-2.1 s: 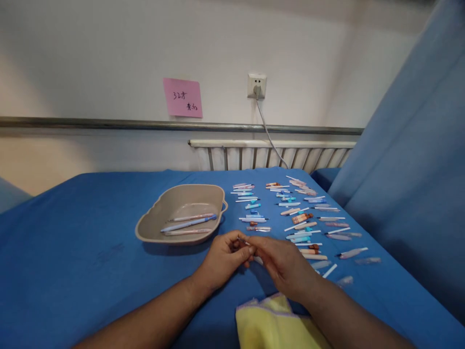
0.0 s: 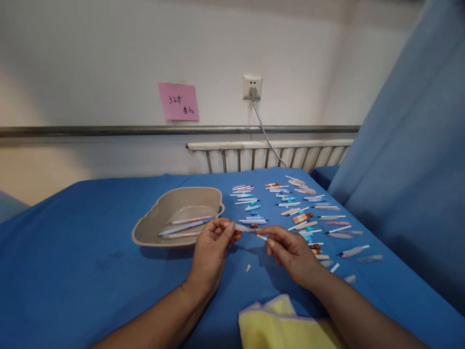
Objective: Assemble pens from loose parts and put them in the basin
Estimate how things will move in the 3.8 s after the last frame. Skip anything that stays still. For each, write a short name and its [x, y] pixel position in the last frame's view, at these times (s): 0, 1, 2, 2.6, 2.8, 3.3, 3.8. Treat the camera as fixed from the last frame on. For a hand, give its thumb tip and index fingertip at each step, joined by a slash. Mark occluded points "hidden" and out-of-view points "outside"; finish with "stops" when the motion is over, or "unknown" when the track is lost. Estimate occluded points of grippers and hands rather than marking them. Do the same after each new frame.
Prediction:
translucent pinkish pen barrel: [241, 228] [241, 231] [249, 235] [226, 236] [226, 242] hidden hidden
left hand: [236, 225]/[230, 223] [236, 227]/[232, 224] [246, 233]/[242, 232] [229, 225]/[231, 225] [230, 228]/[233, 228] [240, 247]/[245, 235] [245, 240]/[246, 242]
right hand: [268, 242]/[257, 235] [268, 243]/[257, 237] [266, 238]/[263, 243] [268, 231]/[266, 237] [268, 231]/[266, 238] [266, 237]/[261, 237] [266, 239]/[267, 244]

